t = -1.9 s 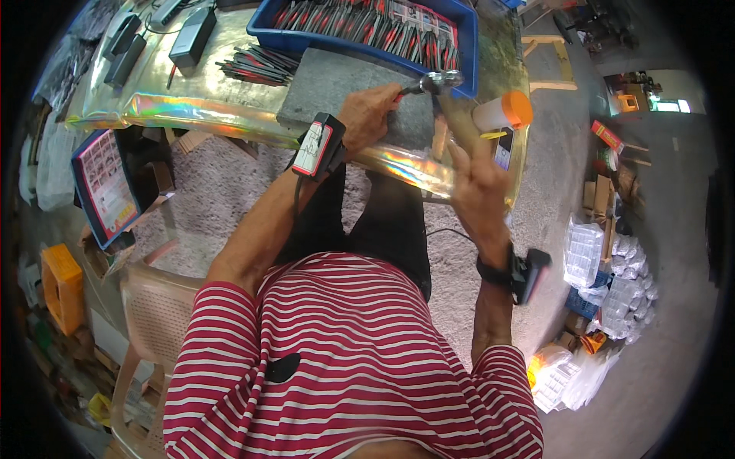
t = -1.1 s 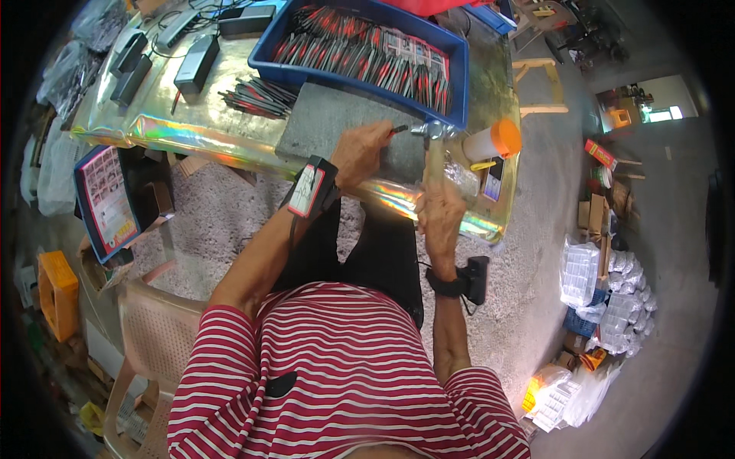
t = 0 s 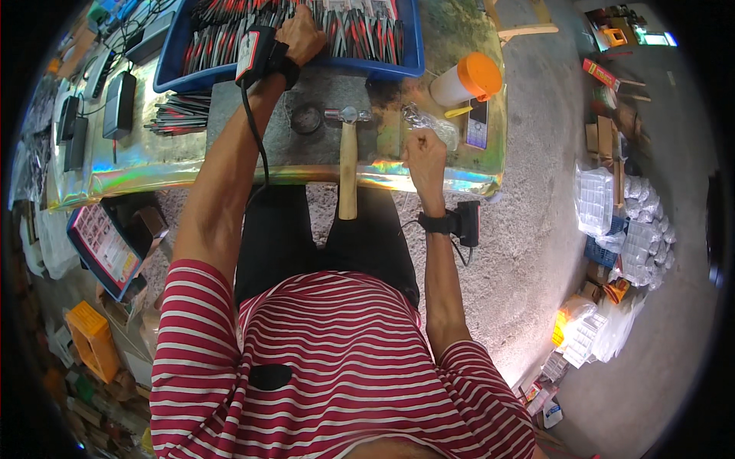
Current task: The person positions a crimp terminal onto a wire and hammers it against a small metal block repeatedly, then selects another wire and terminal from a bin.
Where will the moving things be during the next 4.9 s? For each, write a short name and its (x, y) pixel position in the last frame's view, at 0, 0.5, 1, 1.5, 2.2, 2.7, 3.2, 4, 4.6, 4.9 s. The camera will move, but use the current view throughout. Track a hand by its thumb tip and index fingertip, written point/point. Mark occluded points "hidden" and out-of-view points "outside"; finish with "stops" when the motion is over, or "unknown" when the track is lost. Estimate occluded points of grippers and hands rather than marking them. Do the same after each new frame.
thin red and black metal tool: hidden hidden hidden hidden hidden (193, 134) (182, 147) (267, 166) (257, 165) (263, 153)
left hand: (318, 29)/(303, 13) (296, 23)/(290, 14) (180, 138)/(177, 130) (194, 122)/(193, 113) (197, 127)/(191, 128) (191, 127)/(173, 131) (185, 142)/(182, 139) (272, 163)/(283, 157) (286, 169)/(288, 154) (290, 157)/(299, 153)
right hand: (410, 133)/(405, 137) (410, 122)/(409, 122) (410, 119)/(422, 117) (408, 115)/(418, 120) (415, 122)/(418, 126) (416, 126)/(419, 123) (419, 127)/(418, 125) (317, 169)/(316, 167) (323, 161)/(320, 162) (322, 160)/(317, 162)

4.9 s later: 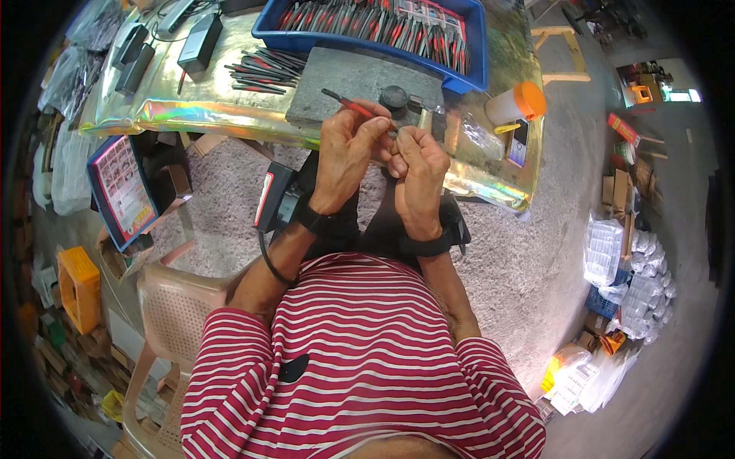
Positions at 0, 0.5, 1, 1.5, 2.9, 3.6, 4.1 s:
wooden-handled hammer: (425, 122) (425, 122) (425, 122) (423, 137) (450, 98) (425, 132) (421, 140)
thin red and black metal tool: (358, 109) (383, 85) (383, 77) (390, 79) (409, 86) (403, 80) (394, 11)
left hand: (384, 118)/(389, 120) (397, 96)/(396, 93) (392, 86)/(392, 88) (392, 91)/(392, 87) (401, 99)/(405, 93) (402, 86)/(404, 79) (406, 26)/(397, 14)
right hand: (406, 131)/(400, 134) (410, 120)/(400, 107) (441, 155)/(436, 150) (420, 149)/(405, 154) (462, 144)/(465, 130) (430, 144)/(411, 159) (447, 148)/(436, 161)

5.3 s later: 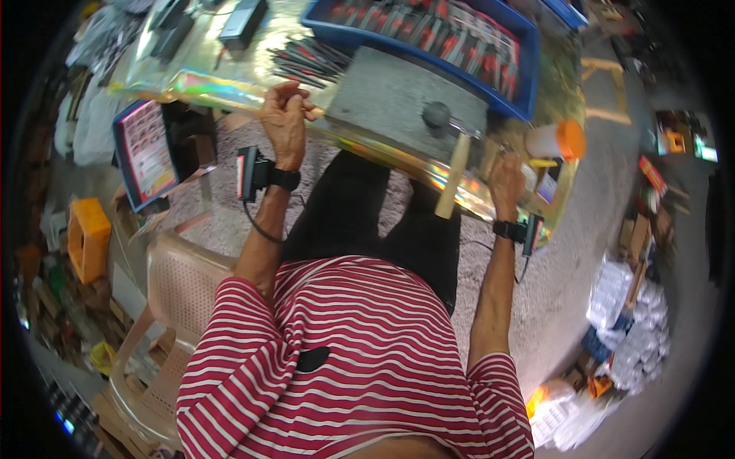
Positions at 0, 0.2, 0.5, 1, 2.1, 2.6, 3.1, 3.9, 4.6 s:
thin red and black metal tool: hidden hidden hidden hidden (363, 101) (404, 133) (397, 130) (416, 105) (428, 90)
tiny metal terminal: hidden hidden hidden hidden (456, 141) (444, 149) (443, 153) hidden hidden
left hand: (300, 93)/(298, 85) (294, 100)/(294, 90) (301, 87)/(307, 79) (304, 88)/(302, 82) (368, 102)/(377, 100) (400, 132)/(412, 131) (408, 138)/(407, 127) (433, 119)/(436, 117) (436, 104)/(436, 102)
right hand: (499, 161)/(503, 161) (499, 161)/(507, 159) (498, 158)/(508, 156) (502, 156)/(504, 160) (462, 146)/(457, 144) (455, 153)/(450, 152) (454, 157)/(450, 158) (445, 146)/(440, 130) (462, 178)/(455, 183)

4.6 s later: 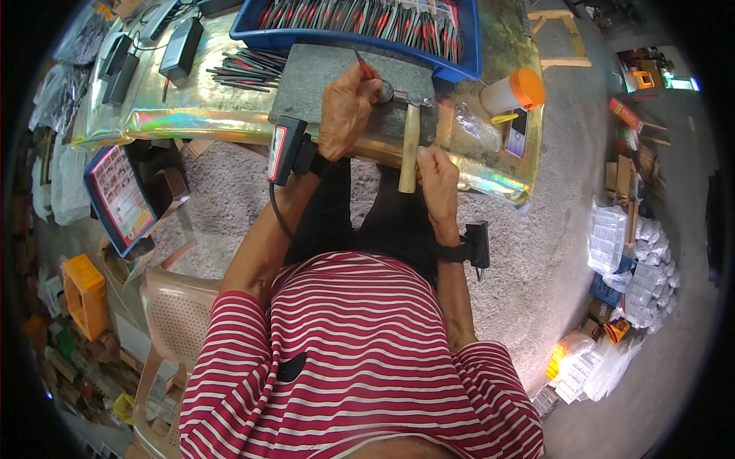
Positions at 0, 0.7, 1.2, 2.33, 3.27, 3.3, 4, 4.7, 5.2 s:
wooden-handled hammer: (411, 137) (415, 130) (452, 87) (448, 100) (407, 124) stops
thin red and black metal tool: (366, 71) (381, 74) (393, 80) (394, 83) (376, 3) (376, 1) hidden hidden hidden
left hand: (377, 83)/(377, 81) (380, 89)/(380, 83) (384, 94)/(387, 87) (388, 93)/(387, 87) (384, 17)/(372, 5) (383, 18)/(372, 6) (357, 31)/(359, 23) (248, 88)/(246, 84) (260, 88)/(256, 88)
right hand: (422, 151)/(416, 158) (416, 141)/(402, 147) (459, 121)/(452, 127) (445, 124)/(450, 128) (449, 135)/(440, 142) (455, 133)/(446, 138) (459, 120)/(458, 121) (463, 117)/(465, 123) (467, 116)/(470, 122)

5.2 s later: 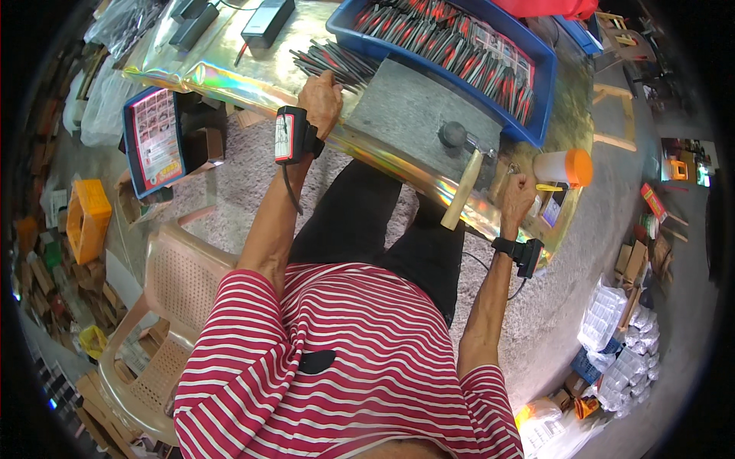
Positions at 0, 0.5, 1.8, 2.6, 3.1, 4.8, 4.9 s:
thin red and black metal tool: hidden (315, 85) (421, 149) (425, 144) (437, 123) (465, 122) (466, 123)
tiny metal terminal: hidden hidden (451, 185) (451, 181) (453, 164) hidden hidden
left hand: (337, 86)/(332, 83) (322, 85)/(309, 80) (428, 156)/(438, 158) (443, 166)/(447, 160) (451, 137)/(451, 135) (452, 127)/(460, 123) (451, 130)/(462, 125)
right hand: (516, 174)/(516, 180) (511, 179)/(512, 183) (461, 190)/(461, 178) (454, 186)/(458, 178) (459, 165)/(462, 157) (475, 187)/(458, 190) (480, 187)/(464, 192)

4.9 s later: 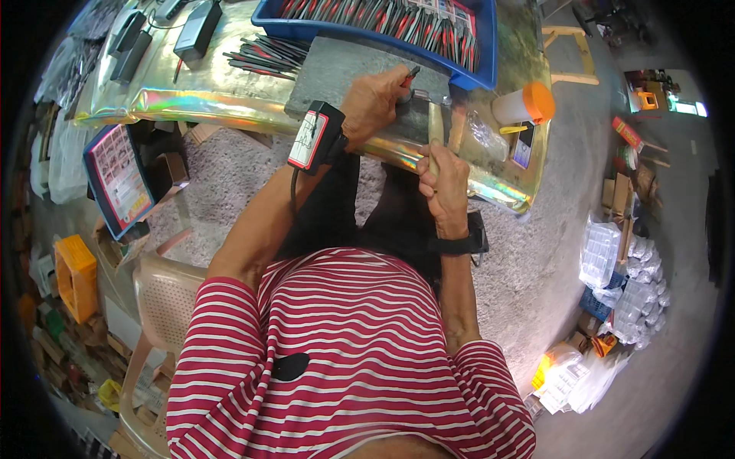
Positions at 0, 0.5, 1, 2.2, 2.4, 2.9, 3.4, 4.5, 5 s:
wooden-handled hammer: (435, 127) (598, 93) (578, 89) (424, 134) stops
thin red and black metal tool: (408, 80) (408, 81) (410, 82) (408, 9) (400, 8) hidden hidden hidden hidden
left hand: (394, 91)/(404, 83) (398, 94)/(405, 85) (400, 94)/(405, 84) (412, 19)/(405, 17) (407, 19)/(394, 13) (407, 28)/(398, 17) (301, 58)/(298, 51) (270, 83)/(264, 80) (263, 85)/(262, 86)
right hand: (437, 142)/(423, 151) (541, 149)/(532, 133) (535, 149)/(541, 144) (442, 145)/(432, 162) (462, 142)/(458, 144) (467, 132)/(465, 133) (463, 130)/(468, 132) (473, 128)/(474, 134) (468, 132)/(466, 128)

